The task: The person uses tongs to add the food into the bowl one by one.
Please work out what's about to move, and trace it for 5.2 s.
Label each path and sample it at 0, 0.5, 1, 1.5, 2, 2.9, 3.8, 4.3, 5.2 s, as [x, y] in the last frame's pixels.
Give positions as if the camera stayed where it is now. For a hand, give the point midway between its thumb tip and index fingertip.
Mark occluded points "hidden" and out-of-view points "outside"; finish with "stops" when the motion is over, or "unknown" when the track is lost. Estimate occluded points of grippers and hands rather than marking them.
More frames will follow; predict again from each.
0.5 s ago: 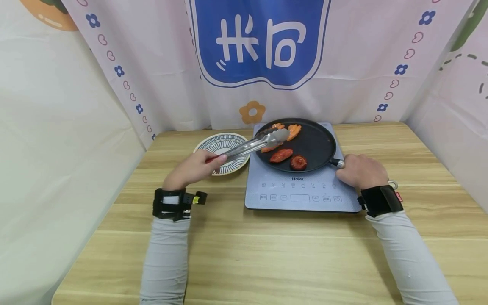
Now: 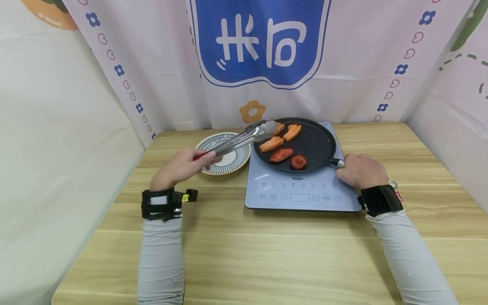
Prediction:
metal tongs with red handle: [237, 141] [227, 141] [216, 142] [209, 146] [202, 149] [192, 153] [190, 159] [188, 163] [188, 166]
left hand: [209, 159] [200, 159] [188, 163] [182, 166] [175, 169] [169, 173] [167, 178] stops

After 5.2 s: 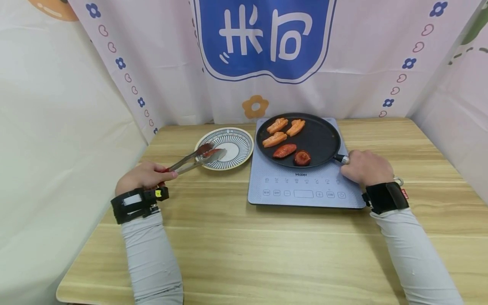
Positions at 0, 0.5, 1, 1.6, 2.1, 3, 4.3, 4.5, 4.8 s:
metal tongs with red handle: [190, 162] [190, 160] [196, 162] [204, 160] [205, 154] [208, 137] [224, 130] [231, 130] [243, 130]
reddish-brown chicken wing: [211, 152] [213, 149] [222, 155] [230, 152] [230, 147] [236, 122] [257, 116] [263, 117] [273, 119]
left hand: [169, 177] [169, 176] [177, 175] [180, 173] [179, 170] [182, 154] [196, 142] [202, 143] [210, 146]

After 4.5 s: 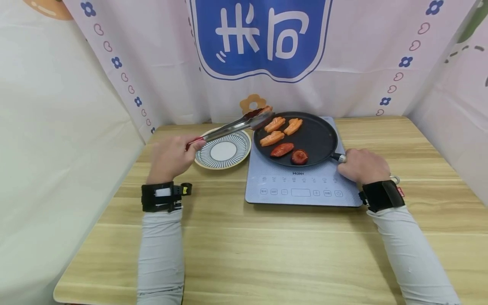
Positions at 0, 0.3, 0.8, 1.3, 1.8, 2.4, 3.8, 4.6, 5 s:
metal tongs with red handle: [228, 130] [240, 129] [260, 132] [271, 138] [275, 138] [283, 142] [286, 147] [273, 146] [268, 144]
reddish-brown chicken wing: [260, 116] [269, 118] [289, 122] [299, 127] [303, 128] [308, 136] [310, 141] stops
left hand: [199, 143] [207, 146] [224, 146] [237, 150] [242, 150] [251, 152] [258, 156] [250, 158] [242, 159]

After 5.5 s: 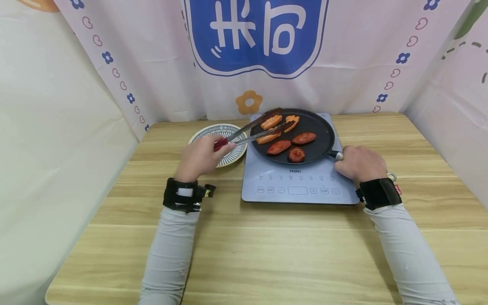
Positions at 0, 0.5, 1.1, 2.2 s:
metal tongs with red handle: [248, 134] [224, 130] [204, 136] hidden
left hand: [224, 148] [202, 145] [184, 152] unknown

